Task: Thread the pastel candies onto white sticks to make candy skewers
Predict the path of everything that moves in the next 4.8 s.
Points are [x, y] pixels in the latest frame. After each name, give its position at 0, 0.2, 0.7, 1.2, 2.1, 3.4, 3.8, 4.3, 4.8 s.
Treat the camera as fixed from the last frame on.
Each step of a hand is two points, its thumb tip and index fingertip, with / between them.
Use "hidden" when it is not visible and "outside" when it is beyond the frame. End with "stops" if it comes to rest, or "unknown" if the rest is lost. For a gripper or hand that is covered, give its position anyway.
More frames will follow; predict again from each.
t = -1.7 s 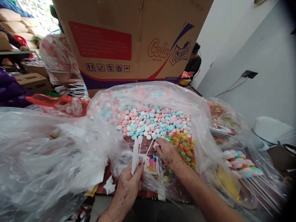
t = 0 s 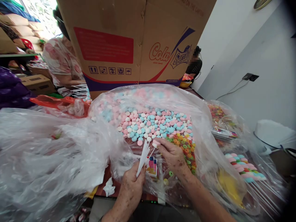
bundle of white sticks: [143, 158] [142, 158] [139, 157] [138, 159] [144, 160] [134, 160] [134, 160] [135, 159] [137, 158]
pink and white candy: [155, 144] [155, 144] [150, 149] [146, 159] [150, 162] [144, 160] stops
green ring candy: hidden hidden hidden hidden [165, 145] [147, 153] stops
left hand: [145, 167]/[147, 173] [145, 166]/[147, 170] [142, 167]/[145, 168] [142, 167]/[141, 180] [146, 169]/[148, 176] [141, 167]/[141, 178] [141, 167]/[140, 179] stops
right hand: [158, 146]/[154, 140] [158, 147]/[153, 140] [152, 152]/[145, 145] [174, 145]/[172, 146] [166, 147]/[165, 144] [157, 140]/[155, 139] [154, 138]/[150, 136] [151, 140]/[148, 138] [155, 139]/[154, 136]

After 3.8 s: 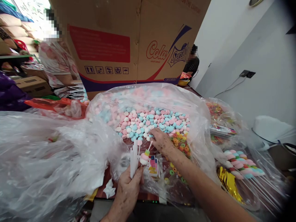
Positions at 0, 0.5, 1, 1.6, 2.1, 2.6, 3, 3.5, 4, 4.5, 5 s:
bundle of white sticks: [134, 160] [135, 159] [137, 158] [139, 159] [140, 159] [138, 157] [136, 158] [135, 159] [137, 157] [144, 159] [143, 159]
white skewer stick: [147, 152] [148, 153] [149, 153] [150, 153] [149, 153] [147, 153] [147, 154] [146, 154] [148, 154] [151, 157] [152, 157]
green ring candy: [147, 152] [148, 153] [149, 153] [150, 153] [149, 153] [148, 154] [147, 155] [146, 155] [148, 155] [151, 157] [152, 157]
blue and white candy: hidden [150, 139] [155, 137] [157, 140] [154, 143] [147, 152] [148, 150] [148, 150] [149, 151] [154, 153] [154, 153]
left hand: [142, 167]/[141, 179] [141, 167]/[141, 179] [143, 167]/[142, 181] [144, 167]/[142, 181] [144, 167]/[142, 181] [143, 167]/[142, 176] [141, 166]/[141, 178] [141, 166]/[140, 179] [142, 167]/[142, 179] [146, 168]/[144, 180] [146, 168]/[148, 173]
right hand: [154, 138]/[150, 136] [151, 140]/[148, 137] [154, 138]/[154, 136] [157, 140]/[155, 136] [156, 144]/[150, 138] [152, 155]/[142, 147] [167, 139]/[162, 136] [166, 143]/[164, 144] [165, 152]/[161, 154] [161, 143]/[161, 142] [163, 150]/[156, 144]

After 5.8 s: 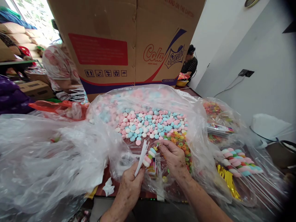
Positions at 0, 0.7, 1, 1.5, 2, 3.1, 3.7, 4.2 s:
bundle of white sticks: [142, 158] [142, 158] [141, 158] [142, 155] [143, 156] [142, 158] [140, 159] [118, 157]
white skewer stick: [150, 157] [150, 157] [150, 156] [148, 155] hidden [151, 157] [150, 159] [132, 151]
pink and white candy: [147, 162] [147, 162] [147, 161] hidden hidden [147, 162] [147, 164] [131, 157]
green ring candy: [150, 157] [150, 157] [150, 157] hidden hidden [151, 157] [150, 159] [132, 151]
blue and white candy: [152, 152] [152, 153] [152, 152] hidden hidden [153, 153] [152, 156] [133, 146]
yellow-green ring candy: [155, 148] [155, 149] [155, 149] hidden hidden [156, 149] [155, 152] [134, 142]
left hand: [144, 167]/[143, 177] [144, 168]/[142, 179] [144, 167]/[142, 180] [143, 165]/[150, 166] [142, 167]/[148, 167] [144, 168]/[142, 179] [143, 169]/[141, 181] [134, 161]/[134, 175]
right hand: [160, 145]/[157, 143] [163, 142]/[161, 142] [168, 139]/[166, 140] [149, 135]/[147, 133] [105, 120]/[99, 119] [160, 147]/[158, 142] [157, 145]/[153, 142] [153, 138]/[148, 136]

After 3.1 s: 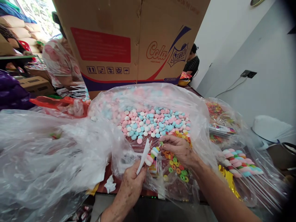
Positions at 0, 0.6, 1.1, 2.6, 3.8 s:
bundle of white sticks: [144, 157] [141, 158] [120, 155] hidden [138, 154]
white skewer stick: [152, 155] [151, 157] [134, 150] hidden [146, 152]
pink and white candy: [149, 160] [148, 162] [133, 155] hidden [144, 157]
green ring candy: [152, 156] [151, 158] [134, 150] hidden [146, 153]
blue and white candy: [154, 152] [154, 154] [135, 144] hidden [148, 149]
yellow-green ring candy: [158, 148] [157, 151] [136, 140] hidden [150, 145]
left hand: [145, 167]/[144, 177] [144, 168]/[143, 179] [136, 160]/[135, 173] unknown
right hand: [162, 146]/[160, 141] [159, 144]/[155, 141] [154, 137]/[149, 134] [148, 142]/[145, 140] [153, 142]/[146, 137]

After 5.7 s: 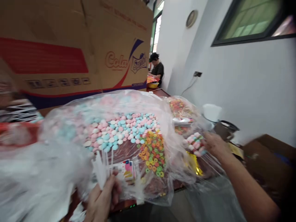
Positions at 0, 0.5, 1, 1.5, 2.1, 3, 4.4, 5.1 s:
bundle of white sticks: [101, 171] [105, 171] [100, 172] [100, 171] [102, 171] [101, 171] [103, 172] [115, 168]
white skewer stick: hidden [116, 162] [114, 162] [114, 161] [115, 164] [115, 164] [116, 163] [125, 160]
blue and pink candy: hidden hidden hidden hidden hidden hidden [131, 154] [129, 145]
left hand: [116, 173]/[120, 176] [114, 176]/[120, 181] [113, 174]/[116, 174] [113, 174]/[116, 176] [114, 174]/[117, 179] [114, 173]/[117, 180] [115, 174]/[117, 178] [119, 176]/[122, 184]

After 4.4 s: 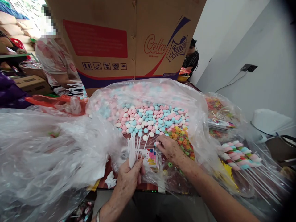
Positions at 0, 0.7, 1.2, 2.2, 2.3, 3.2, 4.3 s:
bundle of white sticks: [133, 152] [142, 152] [143, 152] [138, 152] [138, 152] [139, 150] [141, 152]
white skewer stick: [144, 148] [152, 148] [151, 147] [148, 145] [148, 145] [148, 146] [149, 148]
blue and pink candy: [157, 144] [159, 135] [157, 136] [144, 152] [144, 152] [147, 149] [147, 151]
left hand: [144, 157]/[143, 161] [145, 160]/[147, 168] [145, 159]/[145, 171] [143, 160]/[141, 173] unknown
right hand: [159, 143]/[157, 145] [161, 134]/[160, 132] [159, 134]/[156, 131] [149, 153]/[141, 146] [151, 152]/[143, 145] [166, 143]/[166, 147] [164, 147]/[160, 150]

